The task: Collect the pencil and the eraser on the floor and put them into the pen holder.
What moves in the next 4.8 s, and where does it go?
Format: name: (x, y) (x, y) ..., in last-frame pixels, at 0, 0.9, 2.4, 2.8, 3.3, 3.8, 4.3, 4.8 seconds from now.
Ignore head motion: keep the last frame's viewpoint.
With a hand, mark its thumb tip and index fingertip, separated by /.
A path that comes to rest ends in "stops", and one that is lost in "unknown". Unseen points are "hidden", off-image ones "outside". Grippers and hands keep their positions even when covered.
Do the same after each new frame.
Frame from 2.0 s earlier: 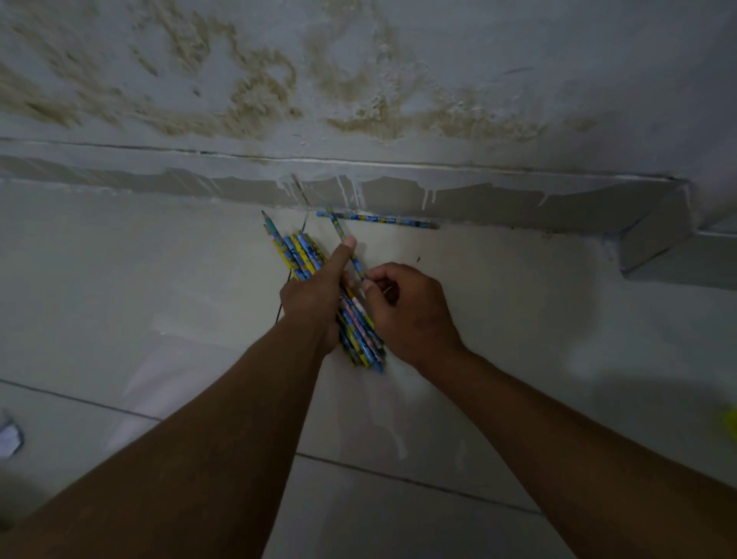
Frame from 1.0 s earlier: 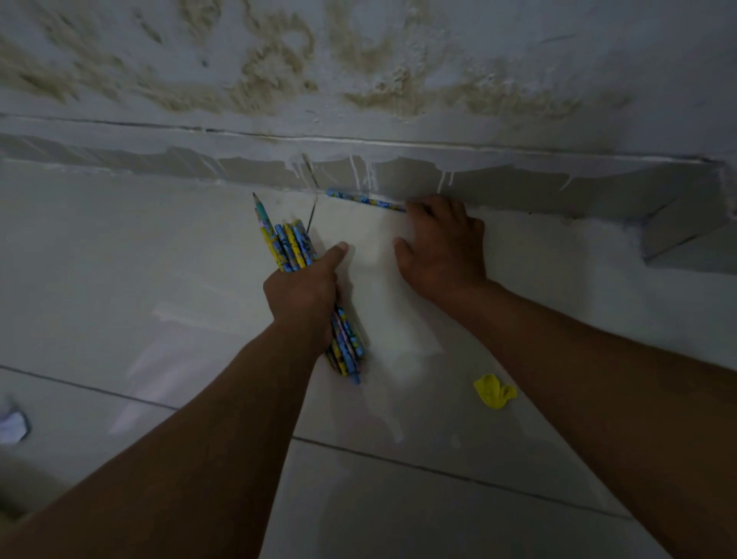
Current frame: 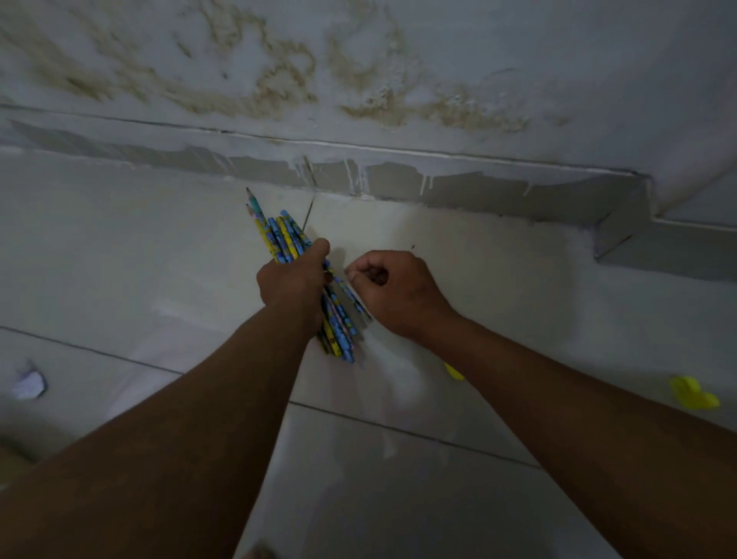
bundle of colorful pencils: (309, 282) (239, 318) (433, 303) (474, 313) (503, 323) (537, 332) (609, 368) (603, 351)
bright yellow eraser: (454, 371) (454, 371) (534, 343) (598, 364) (575, 403) (644, 434) outside hidden
small dark yellow eraser: hidden hidden hidden (541, 397) (581, 398) (624, 400) outside hidden
left hand: (327, 241)/(320, 258) (260, 286)/(253, 299) (472, 309)/(449, 306) (518, 320)/(490, 313) (549, 333)/(520, 323) (592, 339)/(562, 330) (668, 379)/(650, 375) (660, 353)/(643, 353)
right hand: (353, 274)/(347, 276) (304, 296)/(295, 282) (519, 334)/(533, 361) (584, 343)/(581, 359) (531, 380)/(550, 383) (613, 389)/(599, 408) outside (714, 403)/outside

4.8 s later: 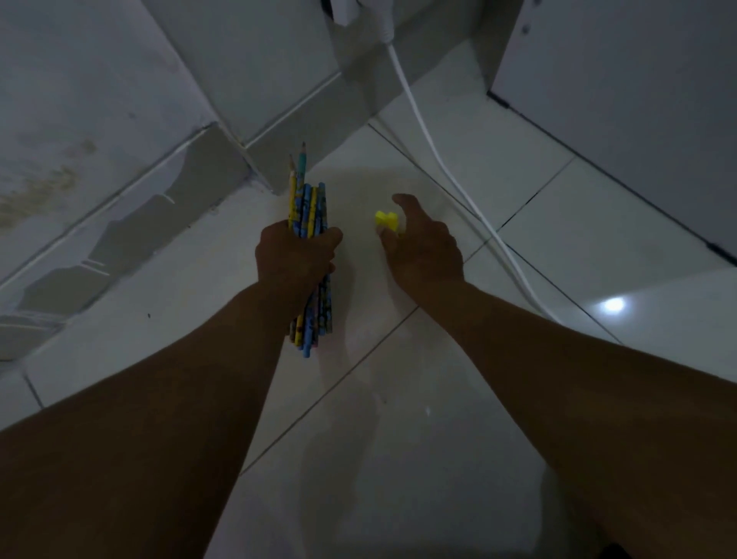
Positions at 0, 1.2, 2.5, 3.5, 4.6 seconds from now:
bundle of colorful pencils: (307, 258) (253, 133) hidden hidden hidden
bright yellow eraser: (387, 220) outside hidden hidden hidden
left hand: (334, 225)/(324, 237) outside unknown
right hand: (382, 222)/(393, 197) outside unknown

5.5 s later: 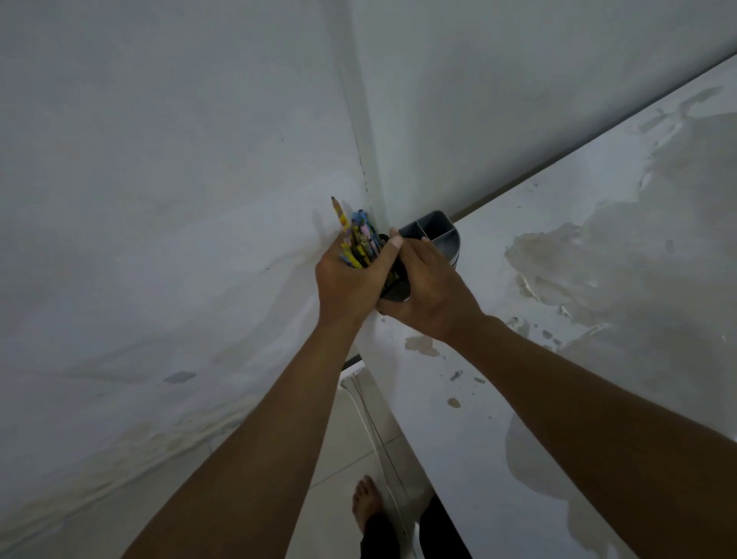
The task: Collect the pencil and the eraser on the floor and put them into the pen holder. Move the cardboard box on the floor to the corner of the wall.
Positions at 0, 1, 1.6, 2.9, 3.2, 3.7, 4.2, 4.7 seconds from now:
left hand: (395, 236)/(379, 233) (58, 360)/(25, 320) outside outside outside outside outside outside
right hand: (370, 295)/(391, 241) (139, 336)/(133, 279) outside outside outside outside outside outside

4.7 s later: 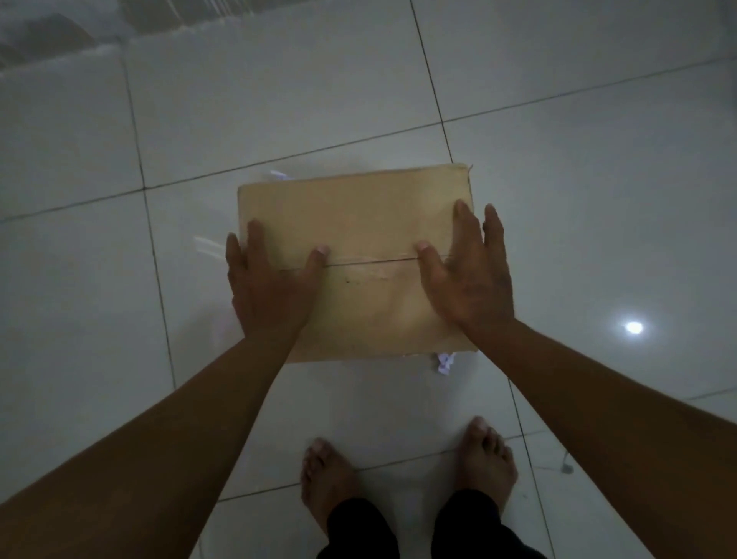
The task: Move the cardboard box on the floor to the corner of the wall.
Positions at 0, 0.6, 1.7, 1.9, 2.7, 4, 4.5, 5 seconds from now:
brown cardboard box: (363, 263) (291, 188) hidden hidden hidden outside outside outside
left hand: (319, 244)/(251, 220) (198, 148)/(83, 119) unknown
right hand: (423, 241)/(463, 200) (368, 126)/(441, 45) unknown

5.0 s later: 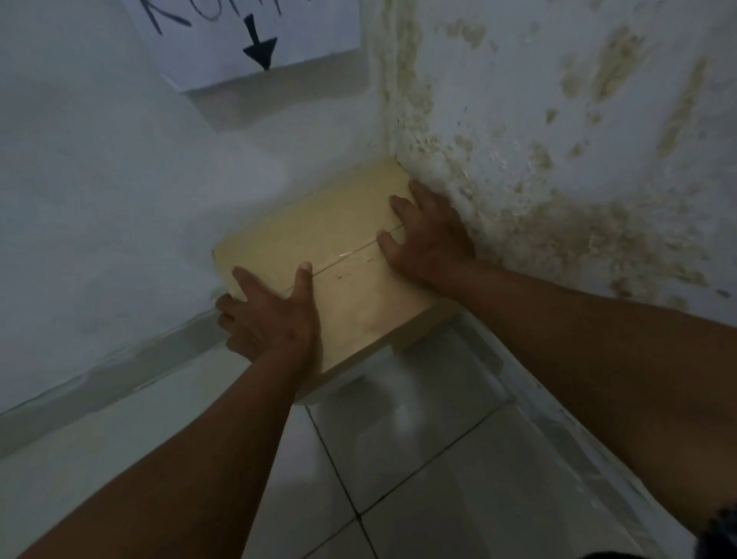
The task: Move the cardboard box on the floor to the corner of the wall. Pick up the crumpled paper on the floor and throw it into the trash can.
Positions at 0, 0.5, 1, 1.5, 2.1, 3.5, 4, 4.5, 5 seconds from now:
brown cardboard box: (343, 265) (354, 290) (352, 292) (366, 305) (366, 305) (366, 305) (366, 305) (366, 305) hidden
left hand: (303, 262)/(233, 269) (314, 294)/(263, 291) (311, 292)/(268, 286) (313, 247)/(297, 211) unknown
right hand: (380, 233)/(394, 196) (374, 293)/(382, 261) (371, 290)/(377, 260) (382, 239)/(395, 225) unknown

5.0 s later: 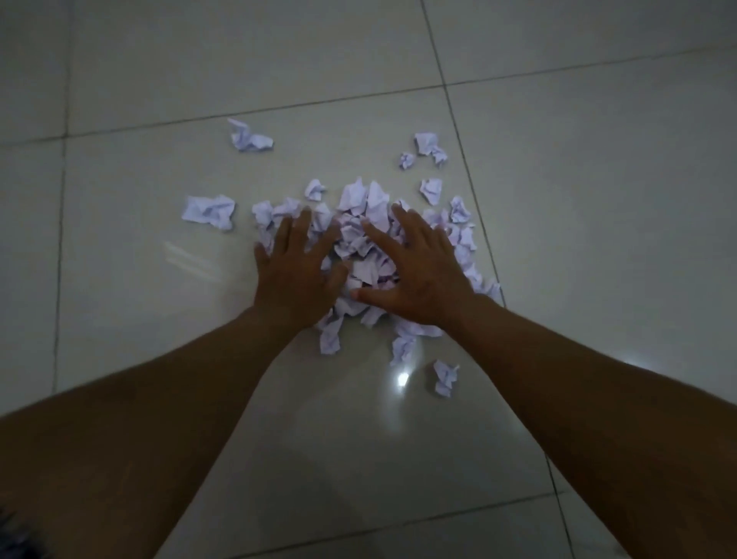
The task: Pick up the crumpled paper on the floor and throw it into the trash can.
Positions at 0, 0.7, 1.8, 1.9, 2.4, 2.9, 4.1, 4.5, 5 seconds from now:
handful of crumpled white paper: (317, 254) (339, 266) (348, 267) (347, 269) (346, 254) (357, 147) hidden hidden hidden
handful of crumpled white paper: (386, 259) (393, 279) (392, 273) (391, 273) (404, 261) (515, 108) hidden hidden hidden
left hand: (346, 266)/(334, 227) (362, 267)/(354, 229) (368, 269)/(357, 258) (367, 266)/(358, 258) (350, 248)/(342, 257) (355, 133)/(337, 154) unknown
right hand: (357, 291)/(366, 222) (378, 293)/(394, 229) (383, 286)/(392, 254) (386, 281)/(394, 256) (406, 263)/(412, 255) (457, 176)/(466, 173) unknown

